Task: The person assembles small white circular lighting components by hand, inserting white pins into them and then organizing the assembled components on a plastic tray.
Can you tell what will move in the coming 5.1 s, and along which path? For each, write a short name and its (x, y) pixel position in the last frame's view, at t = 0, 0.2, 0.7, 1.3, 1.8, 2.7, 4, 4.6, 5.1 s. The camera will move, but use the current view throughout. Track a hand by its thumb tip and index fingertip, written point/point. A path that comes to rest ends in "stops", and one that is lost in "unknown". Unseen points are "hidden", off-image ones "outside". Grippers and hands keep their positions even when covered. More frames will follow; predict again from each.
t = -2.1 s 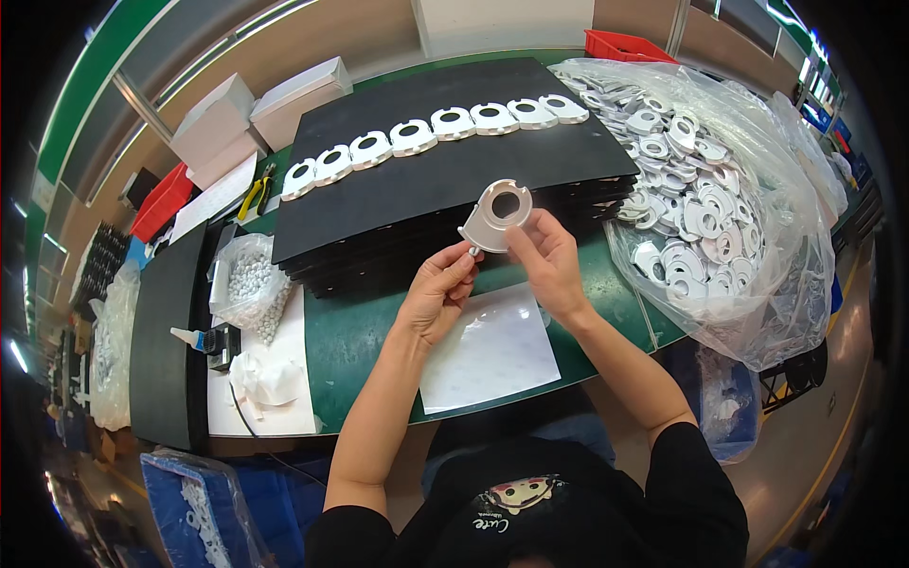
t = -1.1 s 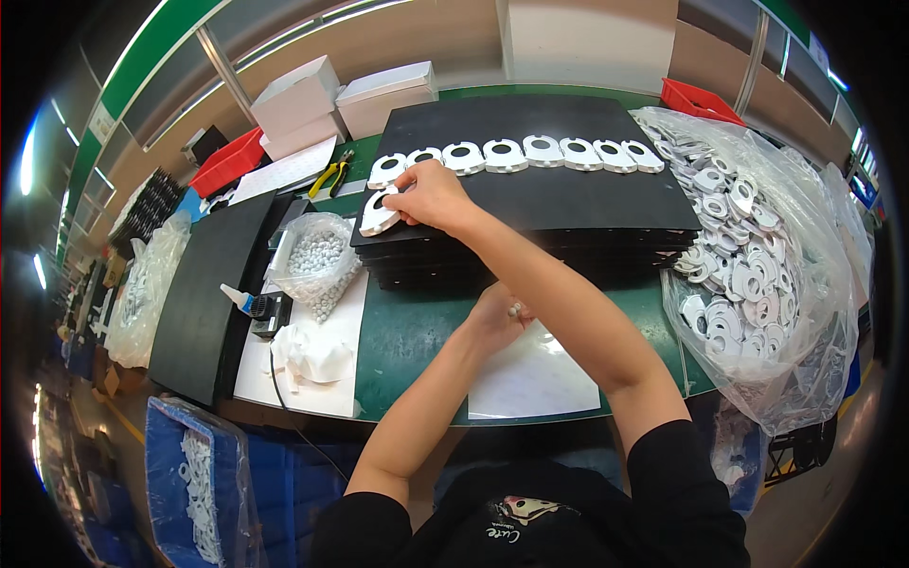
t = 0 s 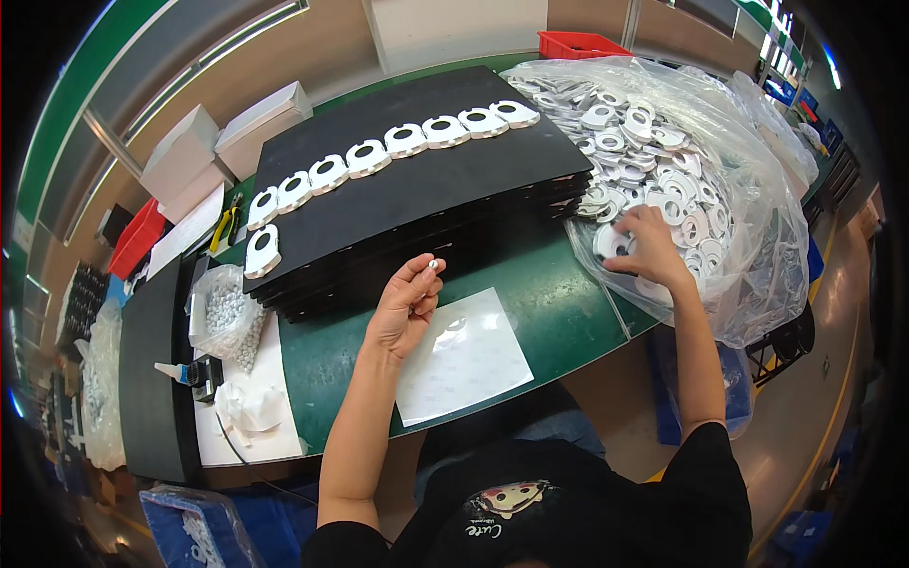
white plastic ring plate: (615, 241) (636, 206) (547, 228) (445, 314) (457, 231) (311, 208) (296, 236) stops
white plastic ring plate: hidden hidden (581, 300) (581, 300) (581, 300) (581, 300) (601, 293) (480, 282) (443, 313)
small white pin: (433, 264) (429, 263) (421, 264) (409, 258) (422, 264) (287, 250) hidden hidden hidden
small white pin: hidden hidden hidden hidden hidden hidden (432, 265) (419, 262) (413, 261)
left hand: (429, 269)/(433, 253) (422, 265)/(430, 255) (413, 265)/(423, 258) (403, 263)/(412, 251) (415, 268)/(425, 257) (385, 280)/(393, 261) (426, 268)/(431, 260) (410, 264)/(418, 258) (406, 262)/(413, 253)
right hand: (613, 261)/(623, 227) (623, 208)/(633, 190) (549, 241)/(546, 229) (459, 315)/(456, 306) (461, 236)/(455, 234) (285, 207)/(294, 183) (587, 297)/(619, 291) (497, 296)/(496, 291) (462, 316)/(461, 307)

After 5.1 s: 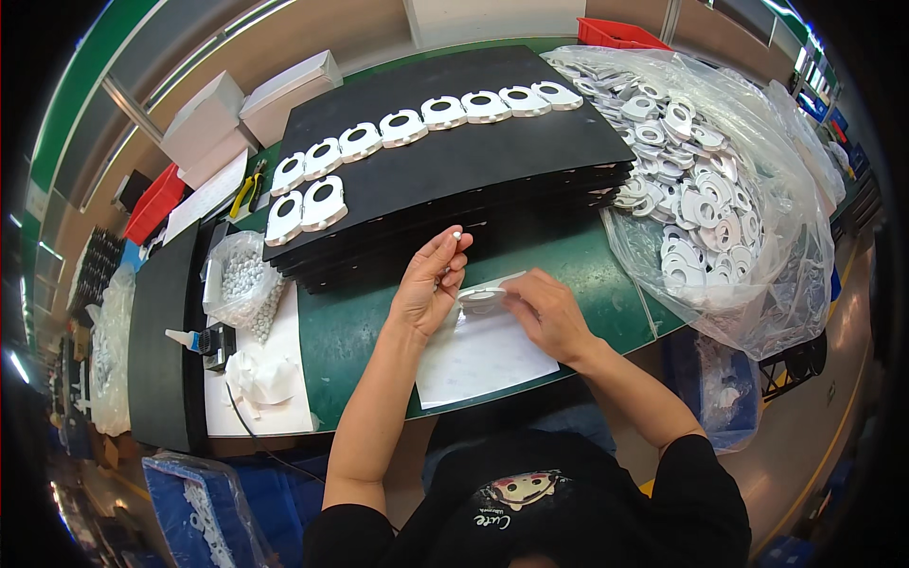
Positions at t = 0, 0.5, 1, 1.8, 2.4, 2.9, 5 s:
white plastic ring plate: (483, 295) (498, 208) (478, 203) (368, 181) stops
white plastic ring plate: hidden hidden hidden hidden (706, 284) (664, 211) (431, 145)
small white pin: hidden hidden hidden hidden (497, 244) (475, 240) (428, 182)
left hand: (450, 237)/(458, 227) (465, 244)/(475, 234) (450, 244)/(464, 244) (446, 238)/(465, 249) (491, 243)/(496, 232) (467, 244)/(478, 231) (455, 271)/(458, 234)
right hand: (508, 301)/(508, 291) (519, 224)/(515, 223) (496, 222)/(496, 224) (425, 170)/(420, 148) (719, 308)/(721, 274) (690, 228)/(692, 220) (451, 140)/(456, 123)

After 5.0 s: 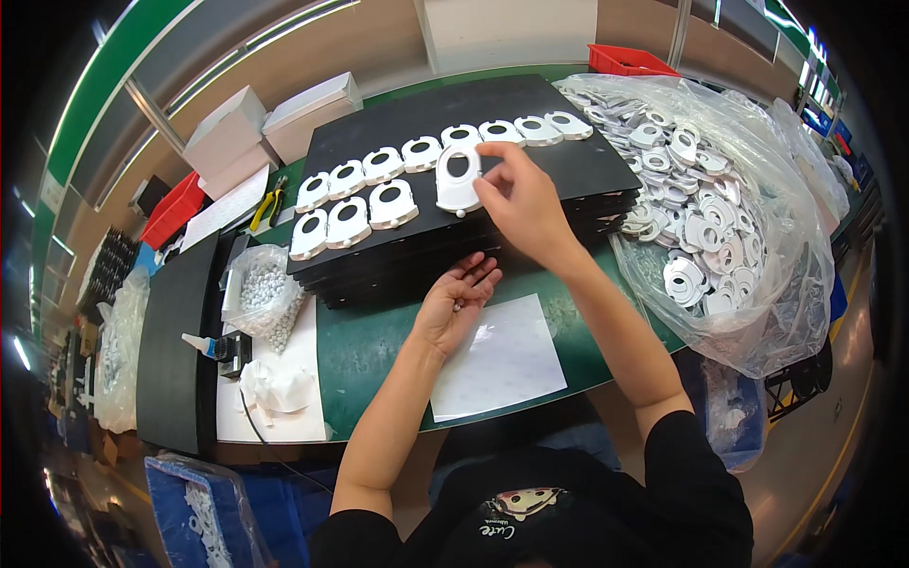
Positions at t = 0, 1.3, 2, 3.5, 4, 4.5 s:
white plastic ring plate: (457, 177) (438, 196) stops
white plastic ring plate: (683, 281) (688, 282) (516, 293) (500, 234) (490, 176) (481, 183)
small white pin: hidden (505, 265) (476, 262) (485, 269) hidden hidden
left hand: (477, 290)/(480, 258) (497, 265)/(508, 259) (472, 268)/(471, 258) (486, 274)/(486, 274) (476, 283)/(478, 254) (478, 264)/(493, 268)
right hand: (481, 178)/(484, 162) (693, 288)/(685, 267) (530, 308)/(526, 299) (512, 257)/(512, 253) (509, 170)/(511, 148) (578, 211)/(576, 193)

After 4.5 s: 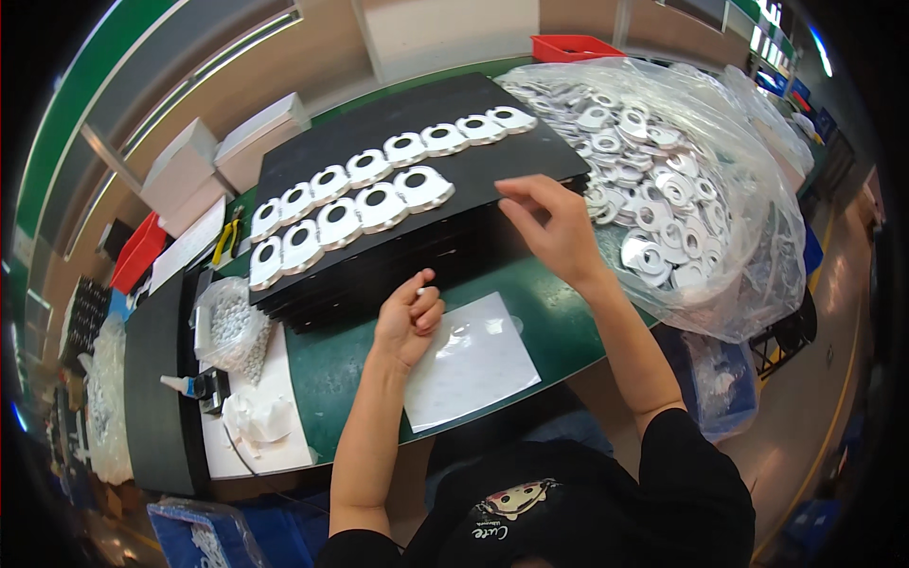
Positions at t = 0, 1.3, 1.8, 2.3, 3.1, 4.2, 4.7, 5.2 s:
white plastic ring plate: hidden (625, 219) (474, 298) (456, 317) (457, 237) (472, 173) stops
white plastic ring plate: hidden hidden (614, 263) (614, 263) (614, 263) hidden (643, 261) (510, 279)
small white pin: (422, 291) (428, 269) (418, 266) (413, 265) (429, 275) hidden hidden hidden
left hand: (420, 272)/(435, 274) (421, 268)/(430, 266) (414, 271)/(421, 259) (408, 270)/(413, 260) (425, 278)/(429, 270) (433, 278)/(440, 263) (441, 267)/(448, 258) (421, 274)/(427, 261)
right hand: (510, 206)/(506, 188) (631, 222)/(634, 213) (487, 305)/(482, 290) (470, 316)/(467, 309) (460, 250)/(461, 242) (556, 186)/(550, 176) (650, 271)/(661, 253) (524, 291)/(521, 281)

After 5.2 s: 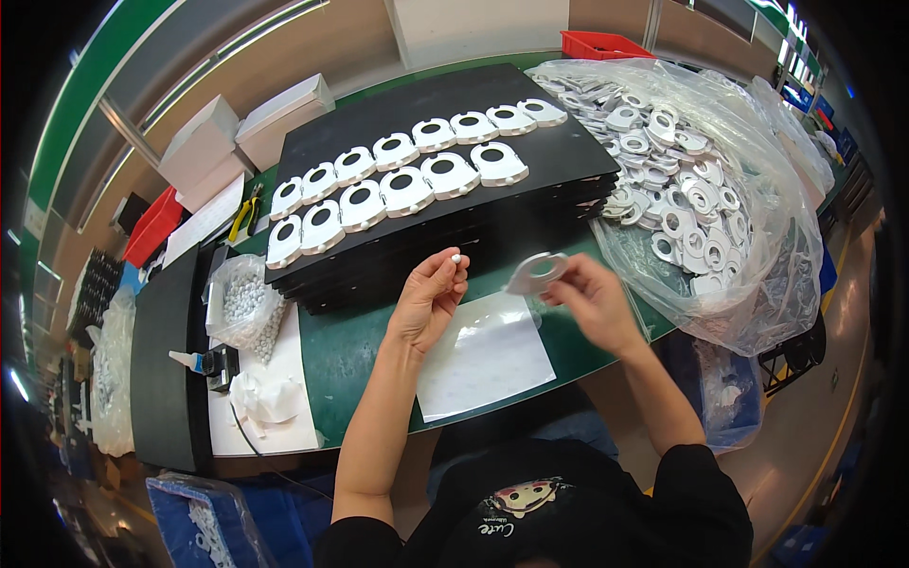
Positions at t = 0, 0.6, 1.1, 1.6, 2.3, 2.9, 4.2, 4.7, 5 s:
white plastic ring plate: (535, 274) (473, 310) (489, 225) (478, 231) (536, 150) stops
white plastic ring plate: hidden hidden hidden hidden hidden hidden (693, 157) (463, 300) (466, 307)
small white pin: (456, 258) (439, 251) (456, 259) (460, 266) hidden hidden hidden hidden hidden
small white pin: hidden hidden hidden hidden hidden hidden (186, 301) (428, 258) (435, 262)
left hand: (449, 263)/(454, 250) (429, 255)/(436, 245) (449, 262)/(456, 251) (457, 271)/(462, 268) (461, 253)/(478, 248) (506, 261)/(515, 253) (185, 303)/(180, 303) (428, 267)/(428, 250) (437, 270)/(438, 256)
right hand: (554, 287)/(552, 277) (491, 313)/(494, 304) (499, 245)/(500, 243) (490, 252)/(495, 254) (592, 129)/(594, 124) (644, 177)/(652, 163) (686, 173)/(693, 169) (479, 312)/(478, 304) (482, 311)/(486, 305)

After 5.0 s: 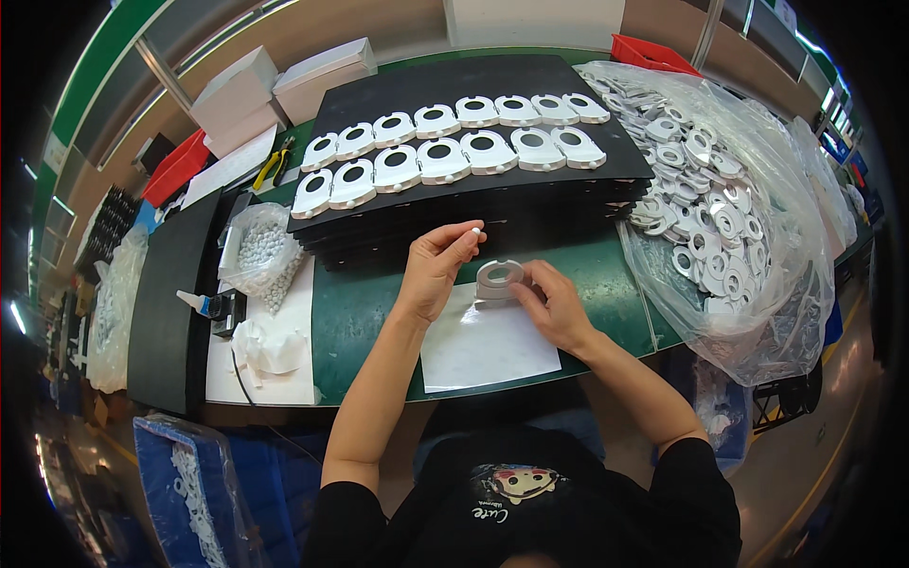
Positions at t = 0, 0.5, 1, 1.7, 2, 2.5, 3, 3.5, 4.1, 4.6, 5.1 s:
white plastic ring plate: (352, 183) (352, 183) (352, 183) (352, 183) (352, 183) (352, 183) (352, 183) hidden hidden (373, 60) (372, 25)
white plastic ring plate: (396, 168) (396, 168) (396, 168) (396, 168) (396, 168) (396, 168) (396, 168) (398, 134) (401, 102) (400, 88) hidden
white plastic ring plate: (442, 160) (442, 160) (442, 160) (442, 160) (442, 160) (442, 160) (442, 160) (442, 160) (440, 93) (435, 78) (435, 73)
white plastic ring plate: (489, 152) (489, 152) (489, 152) (489, 152) (489, 152) (489, 152) (489, 152) (489, 152) (478, 70) (469, 37) outside
white plastic ring plate: (537, 149) (537, 149) (537, 149) (537, 149) (537, 149) (537, 149) (537, 149) (537, 141) (514, 89) (505, 75) hidden
white plastic ring plate: (498, 281) (520, 254) (556, 228) (563, 233) (668, 136) (648, 126) stops
row of white ring plates: (456, 116) (456, 116) (456, 116) (456, 116) (456, 116) (456, 116) (456, 116) (459, 102) (452, 49) (448, 24) outside
small white pin: (476, 231) (481, 230) (522, 245) (530, 253) (652, 173) hidden hidden hidden hidden hidden hidden
left hand: (477, 240)/(479, 227) (477, 235)/(477, 221) (518, 252)/(520, 236) (530, 261)/(529, 245) (539, 252)/(542, 240) (523, 231)/(533, 231) (371, 72)/(344, 27) unknown
right hand: (514, 288)/(518, 283) (530, 268)/(530, 263) (562, 240)/(556, 227) (569, 250)/(565, 238) (682, 155)/(695, 134) (676, 104)/(675, 98) (578, 89)/(570, 29) (562, 85)/(547, 41) (524, 33)/(515, 11) (501, 17)/(496, 1) (501, 20)/(501, 2)

